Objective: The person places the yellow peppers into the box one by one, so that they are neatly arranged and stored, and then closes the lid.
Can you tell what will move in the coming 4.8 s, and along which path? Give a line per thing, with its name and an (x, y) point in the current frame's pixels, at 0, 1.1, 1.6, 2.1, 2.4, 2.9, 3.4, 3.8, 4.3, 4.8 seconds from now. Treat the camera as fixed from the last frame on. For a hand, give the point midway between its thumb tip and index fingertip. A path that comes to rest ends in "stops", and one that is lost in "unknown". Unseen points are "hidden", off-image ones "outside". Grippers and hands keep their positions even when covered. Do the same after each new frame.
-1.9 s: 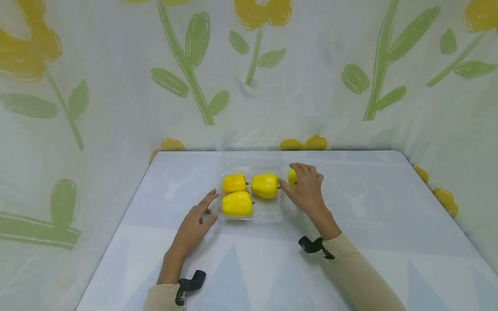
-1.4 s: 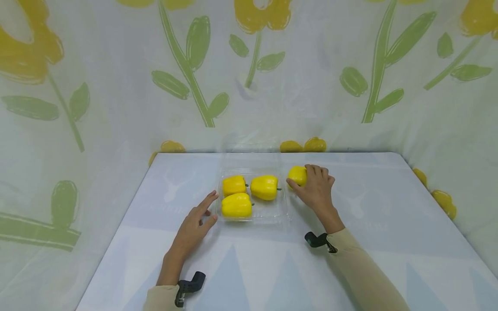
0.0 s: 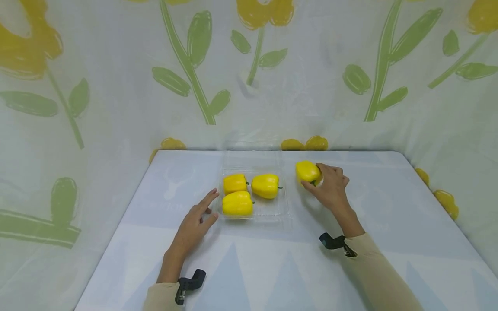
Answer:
yellow bell pepper: (307, 172) (295, 180) (287, 183) (277, 189) (274, 194) (271, 200) (269, 202) stops
right hand: (308, 174) (299, 182) (293, 185) (285, 190) (282, 193) (277, 199) (275, 201) stops

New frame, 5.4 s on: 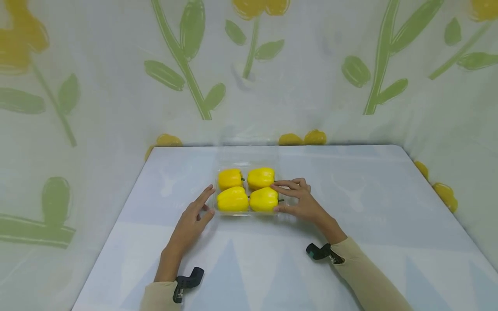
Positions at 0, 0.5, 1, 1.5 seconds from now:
right hand: (272, 199) (280, 186) (289, 170) (285, 162)

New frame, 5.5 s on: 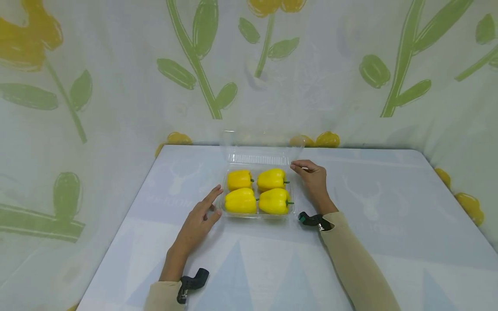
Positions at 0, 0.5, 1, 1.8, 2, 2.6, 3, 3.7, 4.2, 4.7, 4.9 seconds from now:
clear plastic box with hinged lid: (259, 181) (258, 185) (259, 188) stops
right hand: (291, 164) (292, 167) (294, 169) (294, 170) (294, 170) (293, 171) (292, 171) (293, 185) (295, 193) (295, 202) (295, 205)

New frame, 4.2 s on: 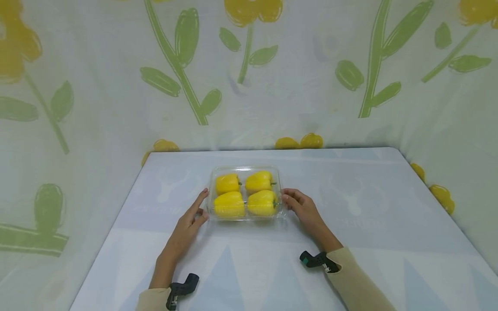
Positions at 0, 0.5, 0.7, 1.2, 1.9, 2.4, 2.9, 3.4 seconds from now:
left hand: (206, 203) (206, 203) (205, 203) (206, 203) (206, 203) (206, 203) (206, 204) (207, 216)
right hand: (281, 194) (282, 202) (282, 204) (281, 218) (282, 218) (284, 201) stops

